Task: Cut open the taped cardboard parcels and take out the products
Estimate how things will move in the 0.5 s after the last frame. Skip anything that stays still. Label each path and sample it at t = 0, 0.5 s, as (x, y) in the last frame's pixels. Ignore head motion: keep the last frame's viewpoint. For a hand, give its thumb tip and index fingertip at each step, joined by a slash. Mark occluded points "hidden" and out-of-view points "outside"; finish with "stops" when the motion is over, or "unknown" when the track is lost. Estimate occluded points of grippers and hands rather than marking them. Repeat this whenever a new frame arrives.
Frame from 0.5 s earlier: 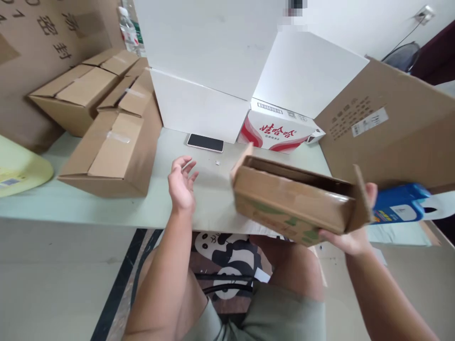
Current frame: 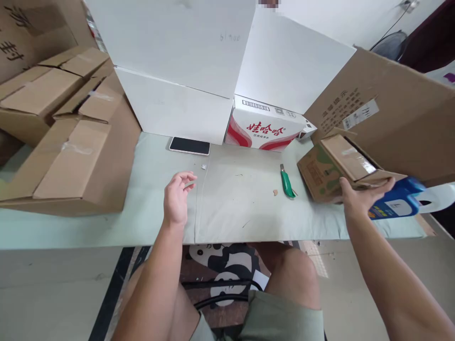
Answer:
open brown cardboard box with green print: (341, 169) (313, 131)
left hand: (176, 177)/(190, 180) (201, 179)/(205, 185)
right hand: (336, 182)/(389, 177) (301, 161)/(302, 160)

